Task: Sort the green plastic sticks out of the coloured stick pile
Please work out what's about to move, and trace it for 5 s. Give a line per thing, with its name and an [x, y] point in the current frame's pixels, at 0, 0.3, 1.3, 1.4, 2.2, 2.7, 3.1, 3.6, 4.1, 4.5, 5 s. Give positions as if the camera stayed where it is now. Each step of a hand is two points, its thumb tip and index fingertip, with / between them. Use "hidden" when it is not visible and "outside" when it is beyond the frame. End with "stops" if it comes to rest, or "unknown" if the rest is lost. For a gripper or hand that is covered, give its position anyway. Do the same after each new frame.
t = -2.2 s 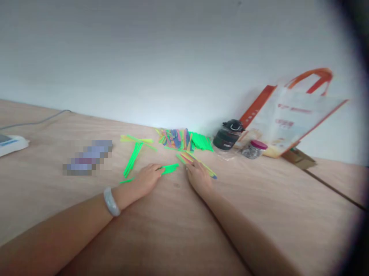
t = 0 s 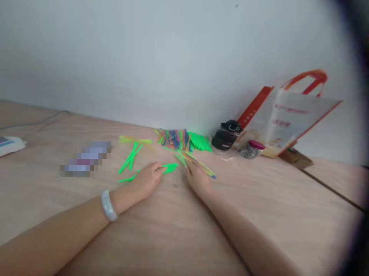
bunch of green plastic sticks: [165, 169] [163, 170] [154, 171] [154, 171] [154, 171] [154, 171] [162, 168] [162, 168] [154, 169] stops
green propeller blade: hidden hidden [142, 144] [143, 146] [177, 173] [179, 170] [186, 165] [185, 163] hidden hidden hidden
green plastic stick: [131, 159] [131, 159] [132, 156] [133, 157] [150, 183] [148, 179] [146, 175] hidden hidden hidden hidden
orange propeller blade: hidden hidden hidden hidden hidden hidden hidden [136, 141] [136, 141] [149, 145] [172, 177]
green plastic stick: hidden hidden hidden hidden [127, 158] [127, 158] [127, 158] [127, 158] [128, 156] [137, 157] [144, 182]
left hand: [159, 174]/[166, 172] [158, 175]/[164, 170] [140, 158]/[143, 151] [135, 156]/[139, 149] [165, 179]/[168, 179] [163, 175]/[163, 179] [156, 174]/[161, 166] [157, 173]/[161, 166] [132, 155]/[132, 153] [140, 155]/[145, 149] [164, 179]/[167, 179]
right hand: [188, 166]/[185, 160] [186, 169]/[183, 169] [182, 170]/[182, 172] [182, 170]/[182, 172] [174, 174]/[170, 171] [180, 169]/[175, 166] [186, 170]/[183, 169] [185, 170]/[183, 169] [184, 170]/[182, 170] [184, 166]/[180, 167] [170, 176]/[167, 178]

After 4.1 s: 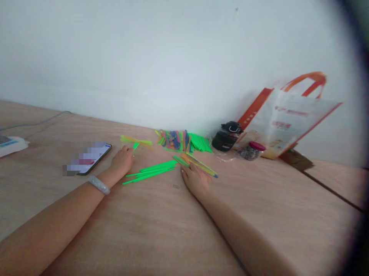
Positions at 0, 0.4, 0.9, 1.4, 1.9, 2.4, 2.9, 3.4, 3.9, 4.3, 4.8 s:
bunch of green plastic sticks: [153, 171] [153, 171] [153, 171] [153, 171] [160, 167] [156, 168] [154, 169] [159, 165] [155, 165] stops
orange propeller blade: [137, 142] [149, 145] [171, 177] [175, 173] [185, 164] [185, 165] hidden hidden hidden hidden hidden
green plastic stick: [129, 156] [138, 157] [144, 181] [148, 179] [144, 174] hidden hidden hidden hidden hidden hidden
yellow propeller blade: [136, 140] [136, 140] [136, 140] [136, 140] [136, 140] [136, 140] [136, 140] [136, 140] [136, 140] [142, 139] [175, 164]
green plastic stick: hidden hidden [132, 155] [132, 155] [132, 155] [132, 155] [132, 155] [132, 155] [132, 152] [133, 152] [154, 174]
left hand: [132, 155]/[133, 153] [141, 155]/[146, 149] [164, 179]/[167, 179] [165, 175]/[163, 178] [154, 173]/[160, 169] [154, 176]/[153, 163] [144, 182]/[148, 165] [153, 170]/[158, 162] [138, 153]/[138, 148] [133, 151]/[136, 147] [162, 175]/[168, 172]
right hand: [184, 170]/[182, 170] [183, 167]/[180, 168] [169, 176]/[167, 178] [176, 169]/[173, 172] [184, 170]/[181, 170] [185, 171]/[183, 168] [183, 171]/[179, 166] [185, 170]/[182, 168] [180, 169]/[177, 167] [179, 169]/[174, 166] [174, 168]/[174, 176]

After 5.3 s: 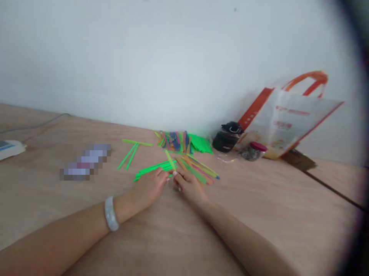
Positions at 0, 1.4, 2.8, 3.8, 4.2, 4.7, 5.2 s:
bunch of green plastic sticks: [155, 169] [157, 168] [157, 169] [163, 167] [161, 167] [152, 170] [152, 170]
yellow propeller blade: [175, 169] [188, 167] hidden hidden hidden hidden hidden
yellow propeller blade: [137, 143] [137, 143] [171, 154] [188, 166] [187, 166] hidden hidden
green plastic stick: [133, 156] [133, 156] [150, 159] [145, 172] [144, 174] hidden hidden
green propeller blade: hidden hidden [138, 142] [138, 142] [138, 142] [143, 142] [180, 167]
green plastic stick: [127, 157] [127, 157] [127, 157] [127, 157] [127, 157] [132, 154] [156, 174]
left hand: [167, 178]/[168, 177] [153, 172]/[152, 163] [145, 161]/[150, 160] [159, 172]/[164, 170] [158, 168]/[160, 164] [130, 156]/[134, 154] [160, 176]/[164, 174]
right hand: [173, 172]/[173, 182] [185, 172]/[182, 168] [189, 164]/[181, 166] [194, 167]/[191, 165] [183, 172]/[181, 170] [176, 177]/[174, 178] [180, 169]/[177, 171]

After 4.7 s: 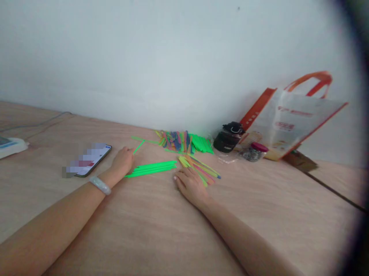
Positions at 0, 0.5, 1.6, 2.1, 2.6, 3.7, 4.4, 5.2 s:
green propeller blade: [145, 141] [181, 166] [194, 173] hidden hidden hidden hidden hidden
green plastic stick: [134, 153] [157, 173] [153, 173] hidden hidden hidden hidden hidden
left hand: [131, 155]/[135, 153] [161, 175]/[165, 173] [152, 174]/[155, 163] [148, 173]/[147, 167] [151, 162]/[147, 157] [163, 197]/[168, 183] unknown
right hand: [177, 176]/[174, 177] [181, 169]/[178, 171] [200, 165]/[197, 164] [206, 163]/[203, 165] [216, 161]/[210, 162] [187, 193]/[180, 185] [177, 209]/[170, 197] [182, 180]/[181, 180]

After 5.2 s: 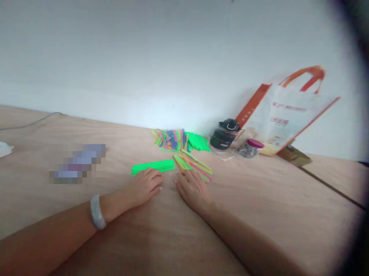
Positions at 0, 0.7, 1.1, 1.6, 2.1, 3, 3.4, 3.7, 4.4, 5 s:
green propeller blade: hidden hidden hidden [181, 167] [178, 170] [170, 159] [130, 146] stops
green plastic stick: hidden [159, 173] [158, 174] [160, 175] [156, 176] [153, 172] [119, 159] stops
left hand: [162, 187]/[164, 182] [165, 175]/[161, 173] [164, 173]/[162, 174] [168, 175]/[173, 169] [166, 175]/[171, 170] [159, 172]/[168, 164] [125, 153]/[130, 152] [127, 151]/[130, 151] [162, 174]/[160, 172] [166, 174]/[173, 169]
right hand: [178, 181]/[177, 180] [189, 168]/[188, 167] [193, 168]/[190, 167] [180, 168]/[175, 166] [179, 168]/[175, 167] [179, 168]/[176, 161] [183, 167]/[178, 162] [189, 169]/[186, 166] [193, 173]/[191, 173] [187, 168]/[187, 172]

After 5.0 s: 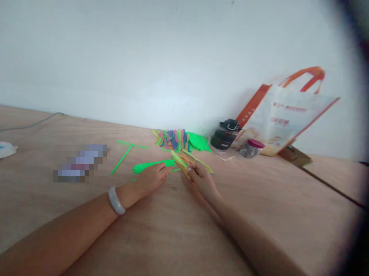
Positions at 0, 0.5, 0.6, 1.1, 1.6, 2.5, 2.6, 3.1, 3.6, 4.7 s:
bunch of green plastic sticks: [152, 166] [152, 166] [152, 166] [152, 166] [152, 166] [160, 165] [160, 165] [153, 166] stops
yellow propeller blade: [186, 167] [183, 170] [181, 170] [175, 168] [157, 158] [131, 145] stops
green plastic stick: [156, 175] [159, 176] [155, 177] [154, 178] [139, 171] [117, 161] stops
orange propeller blade: hidden hidden hidden hidden hidden hidden hidden [188, 165] [184, 169] [156, 149]
green plastic stick: hidden hidden hidden hidden hidden [158, 172] [159, 174] [158, 175] [160, 175] [141, 162]
right hand: [188, 168]/[188, 171] [183, 168]/[181, 174] [181, 170]/[178, 174] [177, 174]/[170, 170] [183, 169]/[179, 163] [187, 172]/[187, 173] [188, 171]/[187, 173] [189, 170]/[187, 170] [185, 172]/[178, 167] [179, 171]/[176, 163]

